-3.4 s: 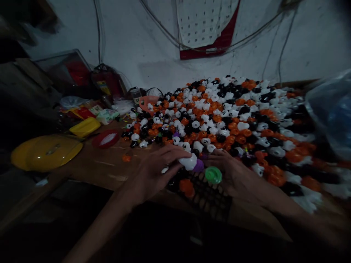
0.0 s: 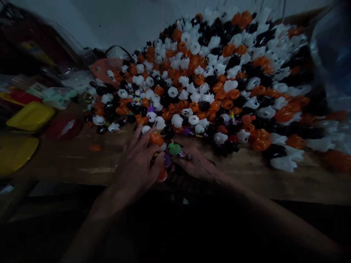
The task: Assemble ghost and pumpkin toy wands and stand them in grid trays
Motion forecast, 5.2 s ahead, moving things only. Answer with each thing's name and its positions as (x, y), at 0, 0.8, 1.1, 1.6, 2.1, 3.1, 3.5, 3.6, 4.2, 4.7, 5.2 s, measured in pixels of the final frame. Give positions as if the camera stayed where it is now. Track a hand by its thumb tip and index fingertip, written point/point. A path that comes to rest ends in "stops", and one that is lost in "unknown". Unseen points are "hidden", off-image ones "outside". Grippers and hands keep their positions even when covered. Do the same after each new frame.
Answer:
green-capped wand stick: (175, 149) (185, 121) (121, 120) (108, 121) (206, 152) (185, 164) (183, 164) (181, 165) (175, 171) (172, 175) (173, 171)
white ghost wand with purple collar: (167, 159) hidden hidden hidden (157, 165) (157, 165) (157, 165) hidden hidden hidden hidden
white skull wand: hidden hidden hidden hidden (190, 135) (173, 154) (172, 154) (169, 155) (170, 157) stops
left hand: (164, 155)/(162, 154) (163, 157)/(164, 151) (163, 148)/(161, 138) (172, 149)/(171, 134) (158, 150)/(161, 149) (157, 154)/(160, 152) (157, 156)/(161, 154) (157, 156)/(160, 155) (155, 157)/(157, 157) (150, 159)/(154, 152) (134, 147)/(147, 150)
right hand: (174, 158)/(175, 168) (180, 129)/(177, 126) (128, 116)/(128, 116) (113, 119)/(113, 119) (188, 153)/(193, 158) (171, 166)/(173, 175) (172, 165)/(175, 178) (172, 167)/(176, 178) (172, 170)/(167, 168) (171, 170)/(167, 172) (170, 170)/(167, 164)

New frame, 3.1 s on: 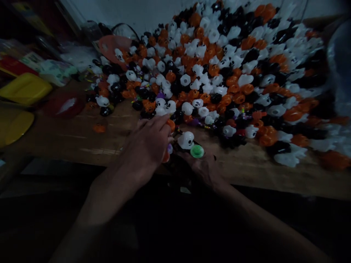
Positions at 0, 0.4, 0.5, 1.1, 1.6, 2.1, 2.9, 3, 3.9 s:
green-capped wand stick: (197, 151) (195, 151) (191, 152) (185, 158) (181, 161) (182, 159) (179, 163) stops
white skull wand: (186, 140) (184, 140) (181, 142) (180, 144) (177, 147) (177, 146) (172, 150) stops
left hand: (171, 138)/(172, 138) (172, 140)/(174, 140) (171, 141)/(172, 140) (170, 140)/(171, 142) (165, 142)/(168, 136) (153, 127)/(163, 132) (175, 156)/(168, 141) (174, 153)/(169, 140) (166, 151)/(172, 138)
right hand: (184, 151)/(184, 161) (184, 151)/(186, 164) (183, 153)/(186, 165) (181, 157)/(177, 155) (180, 157)/(177, 158) (178, 157)/(175, 152) (178, 159)/(175, 160) (177, 159)/(175, 159) (175, 161)/(170, 155)

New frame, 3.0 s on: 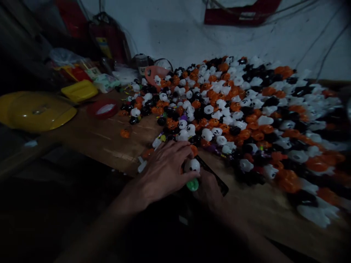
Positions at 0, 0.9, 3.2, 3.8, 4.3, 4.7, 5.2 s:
green-capped wand stick: (192, 184) (191, 186) hidden (231, 145) (234, 172) (256, 185) (258, 191)
black-headed wand with yellow collar: hidden hidden (139, 114) (197, 167) (163, 176) (203, 205) (215, 205)
white ghost wand with red collar: hidden hidden (121, 92) (209, 129) (228, 151) (236, 165) (236, 165)
left hand: (196, 174)/(193, 160) (186, 169)/(194, 158) (140, 100)/(143, 100) (219, 143)/(211, 125) (168, 158)/(170, 167) (205, 193)/(206, 190) (212, 187)/(214, 187)
right hand: (192, 180)/(189, 180) (189, 181)/(184, 174) unknown

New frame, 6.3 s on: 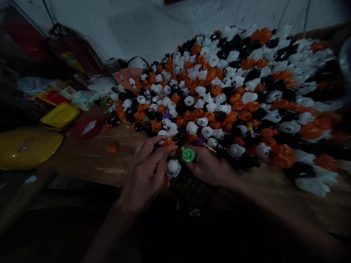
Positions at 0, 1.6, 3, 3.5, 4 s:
green-capped wand stick: (188, 155) (200, 156) (195, 171) (194, 170) (192, 169)
black-headed wand with yellow collar: (179, 153) (174, 142) (176, 143) (176, 143) hidden
white ghost wand with red collar: hidden (188, 147) (184, 159) (181, 161) (177, 158)
left hand: (163, 158)/(177, 147) (170, 155)/(173, 152) (175, 158)/(173, 155) (172, 154)/(175, 154) (163, 152)/(171, 147)
right hand: (186, 162)/(182, 163) (186, 160)/(187, 163) (192, 171)/(188, 169) (190, 170)/(185, 168) (184, 170)/(178, 169)

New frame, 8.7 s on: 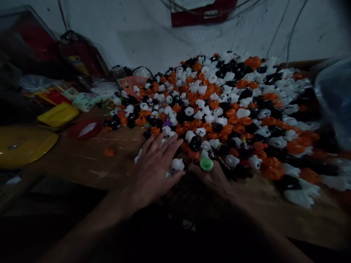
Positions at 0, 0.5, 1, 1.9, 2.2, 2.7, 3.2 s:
green-capped wand stick: (206, 164) (200, 170) (207, 183) (222, 176) (205, 174) (200, 166) (195, 173)
black pumpkin wand: (195, 144) (190, 150) (195, 158) (204, 164) (202, 157) (197, 150) (193, 156)
left hand: (180, 169)/(183, 142) (181, 170)/(181, 141) (196, 146)/(197, 139) (204, 158)/(214, 153) (199, 146)/(205, 135) (177, 161)/(184, 151) (168, 138)/(175, 130)
right hand: (193, 166)/(192, 169) (190, 172)/(190, 171) (201, 183)/(195, 182) (205, 186)/(199, 184) (198, 174)/(200, 177) (194, 167)/(194, 170) (194, 171)/(192, 172)

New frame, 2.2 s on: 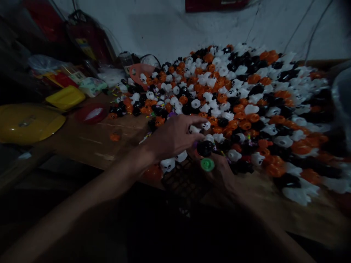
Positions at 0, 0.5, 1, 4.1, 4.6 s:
green-capped wand stick: (207, 164) (202, 157) (196, 164) (226, 168) (210, 198)
black pumpkin wand: (205, 148) (201, 142) (195, 147) hidden hidden
orange pumpkin wand: hidden hidden hidden (192, 157) (205, 165)
left hand: (205, 135)/(212, 125) (181, 149)/(188, 140) (176, 125)/(183, 118) (165, 148)/(176, 127) (168, 193)/(170, 182)
right hand: (200, 164)/(202, 167) (196, 157)/(196, 160) (196, 161)/(193, 162) (210, 171)/(202, 169) (189, 189)/(189, 186)

